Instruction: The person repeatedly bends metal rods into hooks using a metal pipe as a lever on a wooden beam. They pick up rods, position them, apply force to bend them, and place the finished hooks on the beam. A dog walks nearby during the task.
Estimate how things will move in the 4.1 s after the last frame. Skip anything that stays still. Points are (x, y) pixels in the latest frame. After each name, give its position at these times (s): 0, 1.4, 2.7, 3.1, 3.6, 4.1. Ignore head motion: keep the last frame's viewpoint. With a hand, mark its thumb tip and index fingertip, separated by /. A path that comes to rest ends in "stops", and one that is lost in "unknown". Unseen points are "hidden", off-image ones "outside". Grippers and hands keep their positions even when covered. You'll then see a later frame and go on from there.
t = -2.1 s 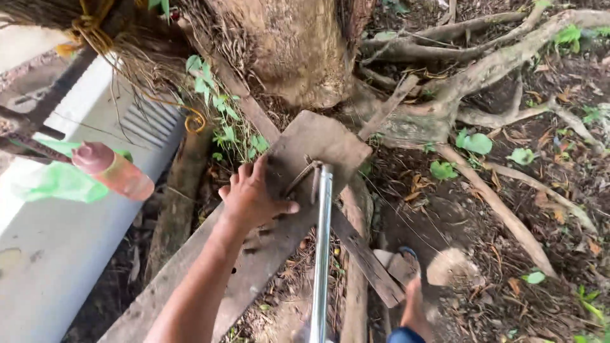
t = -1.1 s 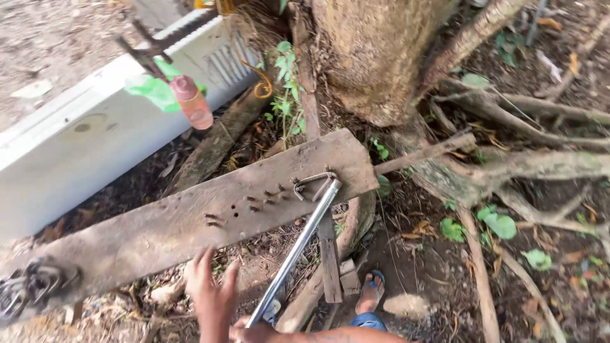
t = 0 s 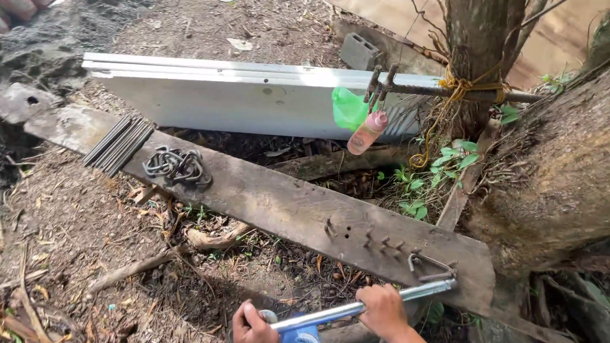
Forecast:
shiny metal pipe: (355, 309) (373, 312) (377, 305) (377, 303) (371, 303) (370, 310)
short steel rod: (429, 260) (429, 260) (428, 246) (433, 252) (431, 255) (428, 255)
left hand: (249, 304)/(252, 301) outside/(322, 333) (371, 337)/(365, 323) (372, 333)/(368, 319) (367, 332)/(362, 316) (368, 341)/(359, 326)
right hand: (362, 306)/(362, 303) (373, 309)/(373, 313) (449, 249)/(452, 243) (458, 256)/(461, 251) (454, 262)/(461, 254) (456, 255)/(458, 252)

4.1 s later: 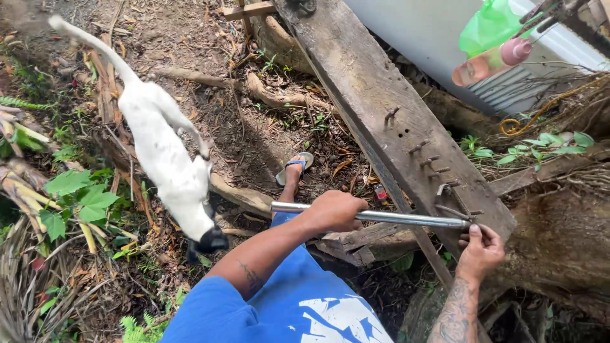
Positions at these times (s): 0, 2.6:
shiny metal pipe: (370, 215) (356, 183)
left hand: (358, 228)/(358, 215) (317, 209)/(310, 205)
right hand: (475, 226)/(479, 225) (447, 213)/(460, 213)

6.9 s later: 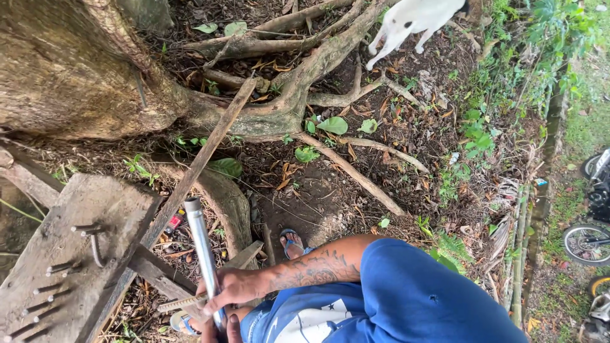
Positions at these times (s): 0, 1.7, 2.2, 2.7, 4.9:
shiny metal pipe: (207, 267) (191, 314) (167, 300) (223, 291) hidden
right hand: (210, 317)/(210, 312) (221, 321)/(209, 314) (203, 307)/(188, 287) (196, 316)/(192, 304) unknown

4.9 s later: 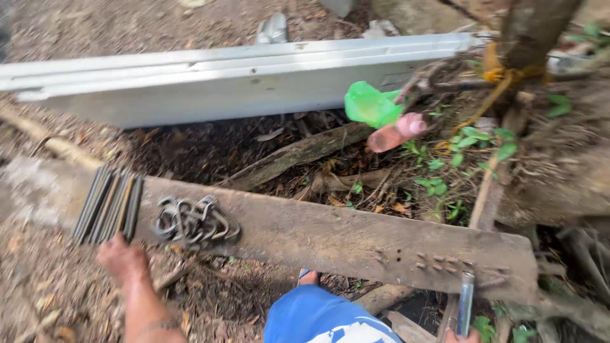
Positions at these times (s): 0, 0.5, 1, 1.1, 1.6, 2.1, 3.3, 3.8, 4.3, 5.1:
shiny metal pipe: hidden (449, 317) (450, 310) (453, 313) (459, 320) (460, 315) (460, 292) (451, 298) (541, 310) (571, 308)
short steel rod: hidden hidden hidden (412, 266) (527, 299) (506, 292) (540, 323) (540, 323) (540, 323) (496, 255)

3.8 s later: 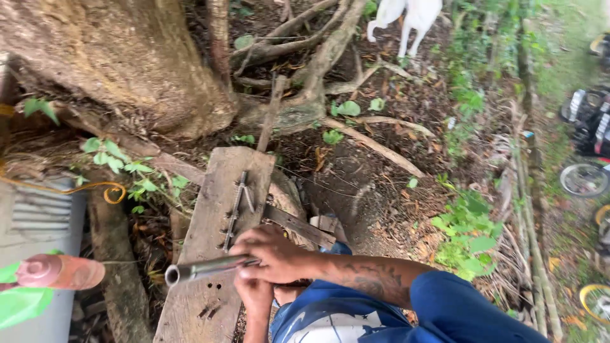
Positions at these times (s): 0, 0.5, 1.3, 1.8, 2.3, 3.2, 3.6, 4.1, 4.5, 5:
shiny metal pipe: (229, 264) (253, 169) (281, 111) (263, 101) (237, 90) (240, 103) (254, 112) (254, 117) (254, 121) (276, 131)
short steel rod: (235, 210) (235, 210) (202, 200) (204, 201) (204, 202) (204, 200) (202, 199) stops
left hand: (265, 261)/(260, 252) (262, 189)/(254, 181) (200, 211)/(196, 207) (202, 214)/(199, 206) (205, 215)/(200, 205) (203, 210)/(200, 203) (202, 209)/(198, 202) (203, 210)/(198, 200) (204, 210)/(198, 196) (198, 215)/(197, 204)
right hand: (246, 274)/(236, 252) (286, 211)/(278, 209) (288, 112)/(284, 109) (267, 101)/(260, 100) (240, 91)/(232, 95) (246, 100)/(235, 105) (260, 110)/(246, 115) (277, 84)/(278, 83) (284, 76)/(287, 75) (320, 97)/(325, 96)

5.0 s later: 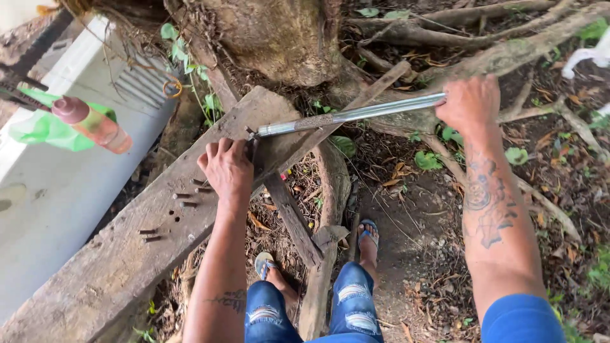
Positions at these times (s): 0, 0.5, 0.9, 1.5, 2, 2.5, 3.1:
shiny metal pipe: (367, 112) (366, 170) (356, 182) (349, 178) (351, 177) (358, 186) (363, 180)
short steel rod: (251, 137) (235, 151) stops
left hand: (239, 152)/(244, 142) (276, 160)/(278, 148) (416, 221)/(407, 198) (418, 225)/(400, 200) (421, 226)/(408, 198) (419, 229)/(395, 207) (400, 223)/(398, 213)
right hand: (441, 97)/(449, 100) (426, 210)/(443, 210) (427, 229)/(442, 228) (416, 243)/(404, 227) (419, 241)/(409, 227) (420, 244)/(415, 237) (425, 241)/(432, 237)

